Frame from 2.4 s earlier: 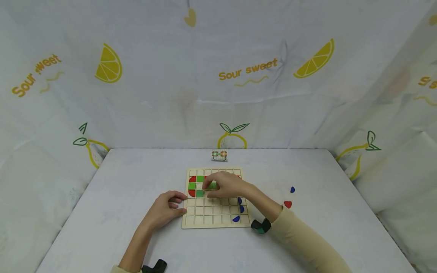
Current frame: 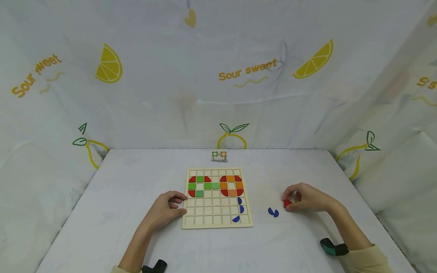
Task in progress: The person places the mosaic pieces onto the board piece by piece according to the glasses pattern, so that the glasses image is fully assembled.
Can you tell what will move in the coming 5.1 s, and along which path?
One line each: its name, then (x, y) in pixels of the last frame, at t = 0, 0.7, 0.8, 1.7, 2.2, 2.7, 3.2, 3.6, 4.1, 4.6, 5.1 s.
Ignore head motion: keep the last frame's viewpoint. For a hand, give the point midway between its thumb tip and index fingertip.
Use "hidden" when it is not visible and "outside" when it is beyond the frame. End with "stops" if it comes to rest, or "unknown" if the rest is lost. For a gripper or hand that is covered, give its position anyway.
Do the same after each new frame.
red quarter-circle mosaic piece: (287, 203) (254, 189) (249, 187) (212, 190) (208, 193) stops
right hand: (291, 207) (258, 191) (252, 189) (214, 194) (212, 195) (214, 194) (236, 201) (240, 207) (255, 205) (274, 212) (274, 211)

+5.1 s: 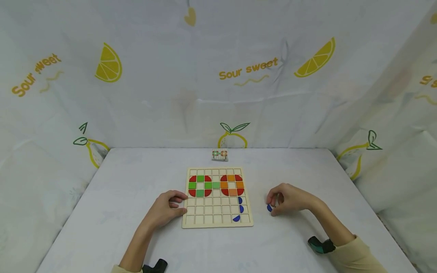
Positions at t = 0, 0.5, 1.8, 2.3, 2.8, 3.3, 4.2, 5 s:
blue semicircle mosaic piece: (270, 208) (270, 208) (236, 196) (203, 195) (193, 200) stops
right hand: (275, 211) (275, 212) (242, 199) (209, 199) (199, 203) (198, 207) (228, 199) (278, 210)

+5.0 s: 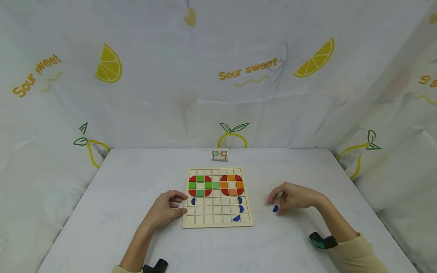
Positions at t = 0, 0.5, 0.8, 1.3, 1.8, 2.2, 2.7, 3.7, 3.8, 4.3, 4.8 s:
blue semicircle mosaic piece: (276, 209) (275, 209) (275, 209) (266, 200) (240, 196) (219, 193) (195, 201) (192, 211) stops
right hand: (277, 210) (280, 212) (281, 213) (271, 204) (244, 200) (222, 198) (200, 206) (197, 210) (197, 210) (206, 204) (230, 197)

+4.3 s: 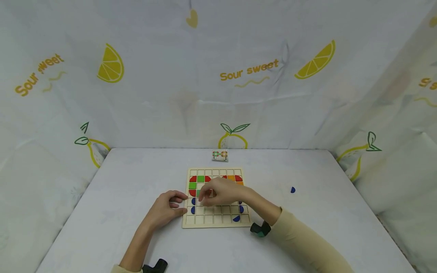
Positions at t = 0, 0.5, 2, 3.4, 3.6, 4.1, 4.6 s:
blue semicircle mosaic piece: (293, 190) (293, 190) (293, 190) (253, 190) (238, 195) (204, 215) (198, 219)
right hand: (207, 204) (230, 197) (298, 192) (257, 193) (242, 198) (208, 218) (203, 223)

